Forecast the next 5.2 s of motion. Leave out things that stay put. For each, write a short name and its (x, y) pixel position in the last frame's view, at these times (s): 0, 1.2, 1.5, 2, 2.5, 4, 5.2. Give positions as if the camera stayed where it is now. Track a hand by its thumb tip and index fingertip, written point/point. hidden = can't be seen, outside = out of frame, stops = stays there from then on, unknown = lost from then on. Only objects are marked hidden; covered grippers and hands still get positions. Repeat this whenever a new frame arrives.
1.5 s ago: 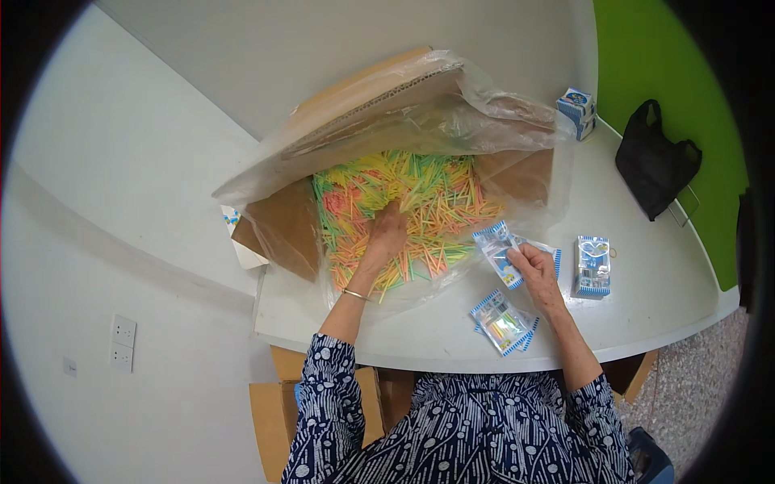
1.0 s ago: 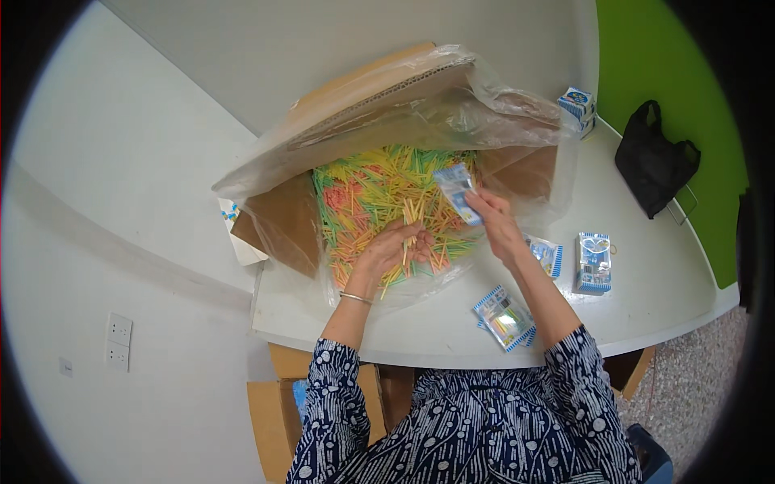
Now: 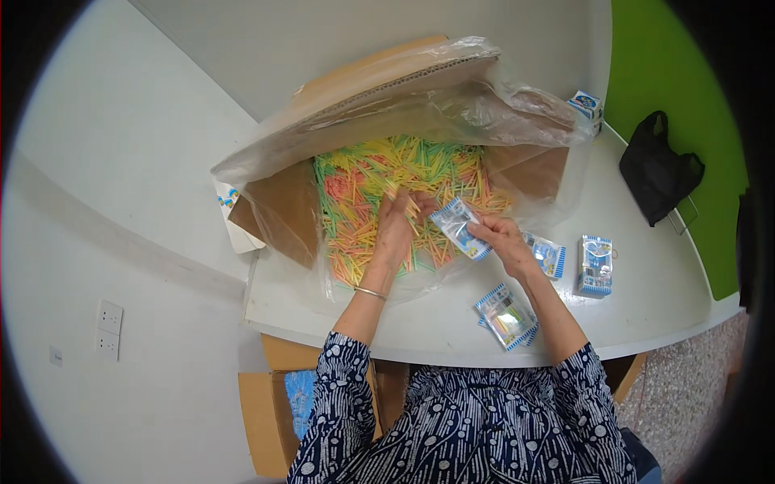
blue-and-clear plastic packet: (461, 229) (472, 251) (463, 250) (487, 270) (497, 317) stops
blue-and-clear plastic packet: (542, 255) (542, 255) (542, 255) (542, 255) (530, 252) (510, 264) (507, 247)
bunch of colorful thin straws: (408, 208) (460, 233) (466, 257) (489, 276) (499, 321) stops
left hand: (407, 188)/(414, 189) (455, 222)/(460, 213) (462, 238)/(459, 220) (485, 261)/(481, 235) (487, 291)/(484, 266) (490, 262)/(490, 251) (439, 221)/(451, 204)
right hand: (469, 225)/(466, 234) (479, 248)/(469, 243) (473, 252)/(463, 247) (492, 276)/(489, 270) (543, 251)/(545, 244) (516, 266)/(519, 242) (519, 249)/(521, 259)

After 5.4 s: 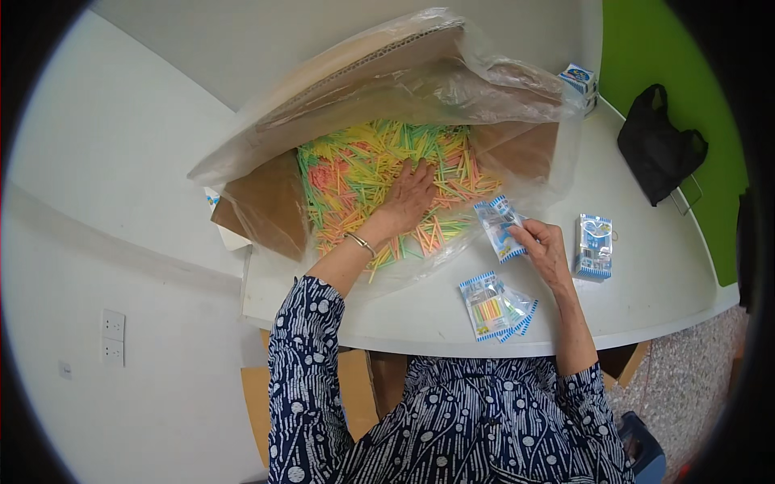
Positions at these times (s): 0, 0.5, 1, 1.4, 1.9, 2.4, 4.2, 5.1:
blue-and-clear plastic packet: (501, 227) (506, 223) (482, 200) (432, 171) (430, 169) (427, 172) (446, 224) (479, 265)
bunch of colorful thin straws: hidden hidden (378, 171) (397, 186) (394, 188) (379, 186) (446, 230) (477, 269)
left hand: (420, 204)/(428, 185) (422, 196)/(427, 183) (379, 165)/(381, 159) (393, 175)/(400, 170) (417, 186)/(417, 178) (385, 175)/(392, 170) (439, 204)/(442, 196) (479, 251)/(479, 223)
right hand: (514, 229)/(517, 243) (517, 224)/(518, 239) (493, 205)/(487, 212) (436, 173)/(429, 172) (432, 172)/(426, 170) (438, 172)/(433, 177) (454, 224)/(448, 226) (472, 273)/(483, 280)

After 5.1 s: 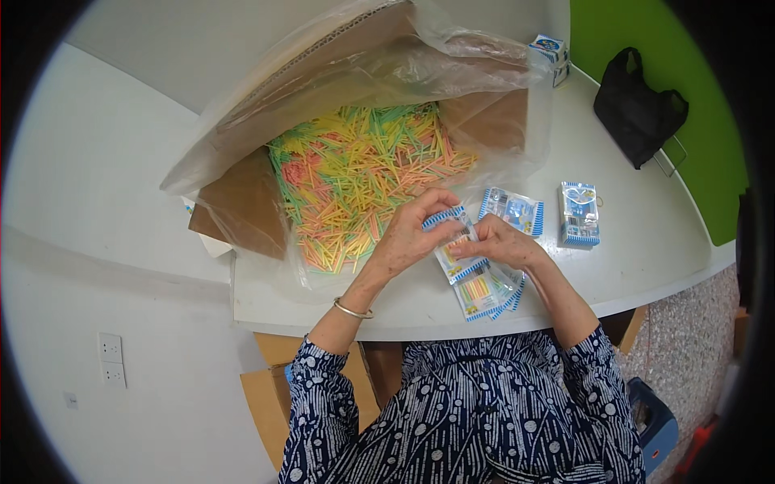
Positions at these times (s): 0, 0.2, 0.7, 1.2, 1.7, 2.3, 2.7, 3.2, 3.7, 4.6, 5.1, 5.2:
blue-and-clear plastic packet: (457, 243) (466, 244) (474, 267) (468, 292) (461, 294) stops
blue-and-clear plastic packet: (512, 212) (512, 212) (512, 212) (506, 211) (483, 229) (465, 245) (450, 231) (395, 275) (400, 284) (395, 207) stops
bunch of colorful thin straws: (458, 248) (467, 247) (473, 273) (467, 298) stops
bunch of colorful thin straws: hidden hidden hidden hidden hidden hidden hidden hidden hidden (332, 178) (348, 190) (352, 190)
left hand: (458, 229)/(455, 201) (467, 230)/(461, 203) (471, 260)/(471, 229) (470, 269)/(467, 241) (475, 228)/(473, 219) (452, 230)/(448, 224) (418, 223)/(410, 211) (383, 239)/(358, 217) (368, 232)/(359, 215) (343, 181)/(339, 169) (339, 168)/(344, 169) (347, 167)/(351, 169)
right hand: (454, 252)/(466, 258) (459, 257)/(472, 264) (469, 287)/(476, 283) (519, 211)/(524, 205) (498, 233)/(499, 218) (471, 237)/(478, 235) (464, 227)/(478, 230) (406, 262)/(412, 258) (408, 277)/(410, 273) (404, 210)/(400, 221) (407, 207)/(407, 218) (410, 208)/(410, 220)

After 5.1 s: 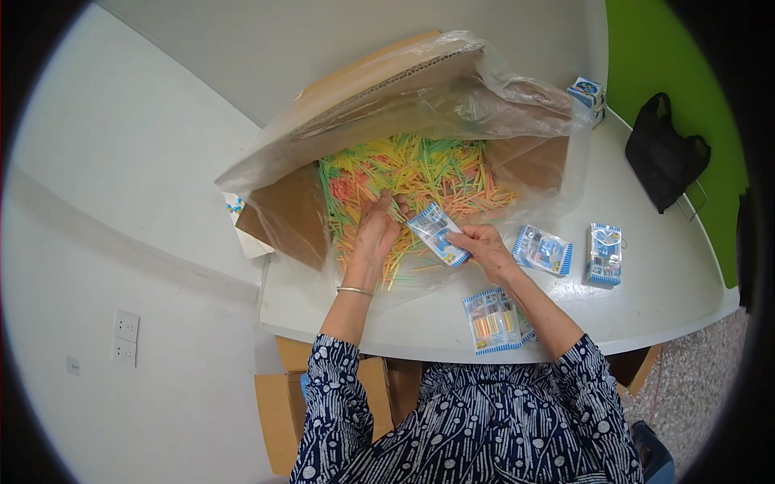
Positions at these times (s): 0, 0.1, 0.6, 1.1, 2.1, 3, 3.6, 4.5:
blue-and-clear plastic packet: (440, 235) (444, 236) (450, 242) (453, 245) (449, 242) (461, 256) (481, 320) (470, 316)
bunch of colorful thin straws: (395, 212) (398, 212) (400, 203) (417, 210) (450, 249) (464, 263) (479, 320) (471, 320)
left hand: (388, 190)/(393, 192) (396, 190)/(399, 192) (407, 188)/(412, 190) (428, 195)/(446, 206) (450, 225)/(445, 206) (466, 246)/(469, 218) (483, 303)/(487, 283) (448, 251)/(461, 223)
right hand: (449, 234)/(447, 244) (452, 236)/(449, 246) (459, 242)/(456, 253) (463, 250)/(456, 255) (448, 248)/(449, 254) (461, 269)/(460, 271) (531, 243)/(539, 229) (533, 248)/(542, 230)

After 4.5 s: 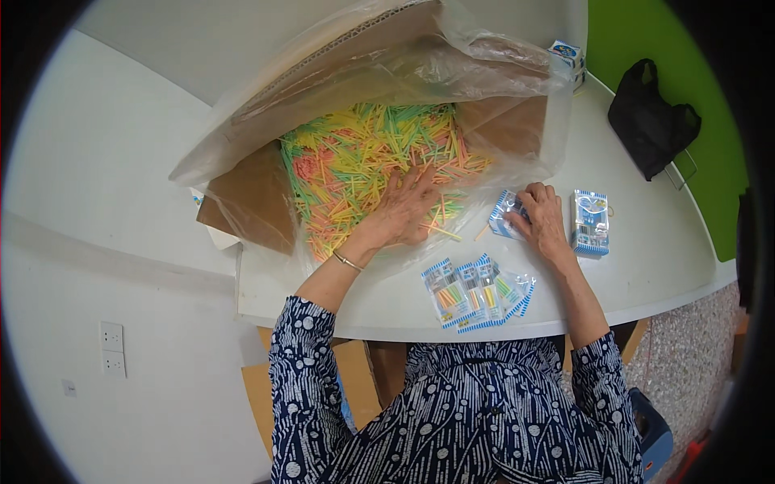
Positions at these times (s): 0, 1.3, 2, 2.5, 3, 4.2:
blue-and-clear plastic packet: (512, 217) (518, 217) (402, 156) (388, 174) (404, 158) (412, 206)
bunch of colorful thin straws: hidden (390, 186) (394, 212) (407, 223) (387, 200) (357, 177)
left hand: (421, 224)/(432, 194) (390, 198)/(386, 190) (400, 196)/(408, 201) (416, 202)/(423, 207) (395, 186)/(404, 193) (356, 160)/(369, 159)
right hand: (512, 216)/(520, 198) (523, 204)/(529, 192) (411, 133)/(407, 140) (389, 156)/(393, 163) (406, 140)/(407, 146) (412, 188)/(420, 189)

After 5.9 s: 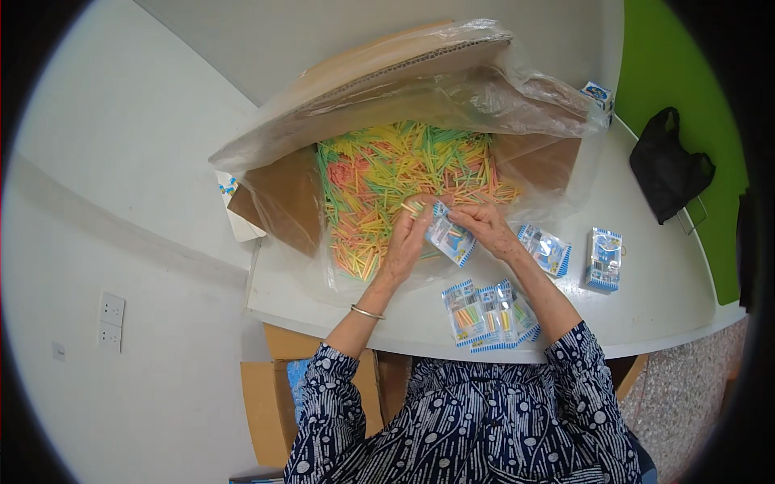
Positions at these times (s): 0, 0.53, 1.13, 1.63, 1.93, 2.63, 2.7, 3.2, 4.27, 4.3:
blue-and-clear plastic packet: (451, 236) (435, 208) (449, 225) (474, 213) (470, 222) (458, 245) (458, 245) (461, 246) (462, 310) (462, 310)
blue-and-clear plastic packet: (544, 250) (544, 250) (544, 250) (544, 250) (544, 250) (544, 250) (544, 250) (544, 250) (515, 246) (509, 247)
bunch of colorful thin straws: (419, 213) (438, 217) (452, 231) (476, 220) (471, 228) (460, 252) (460, 253) (462, 253) (464, 311) (464, 311)
left hand: (428, 206)/(440, 199) (431, 197)/(423, 172) (452, 215)/(446, 187) (419, 221)/(416, 209) (412, 239)/(408, 234) (435, 197)/(429, 182) (439, 203)/(435, 191) (444, 220)/(447, 220) (490, 249)/(483, 231) (493, 248)/(488, 232)
right hand: (451, 216)/(443, 216) (448, 202)/(439, 202) (447, 240)/(444, 239) (473, 223)/(468, 224) (471, 232)/(464, 238) (461, 255)/(461, 265) (462, 256)/(462, 266) (459, 260)/(461, 270) (522, 251)/(526, 238) (518, 252)/(521, 238)

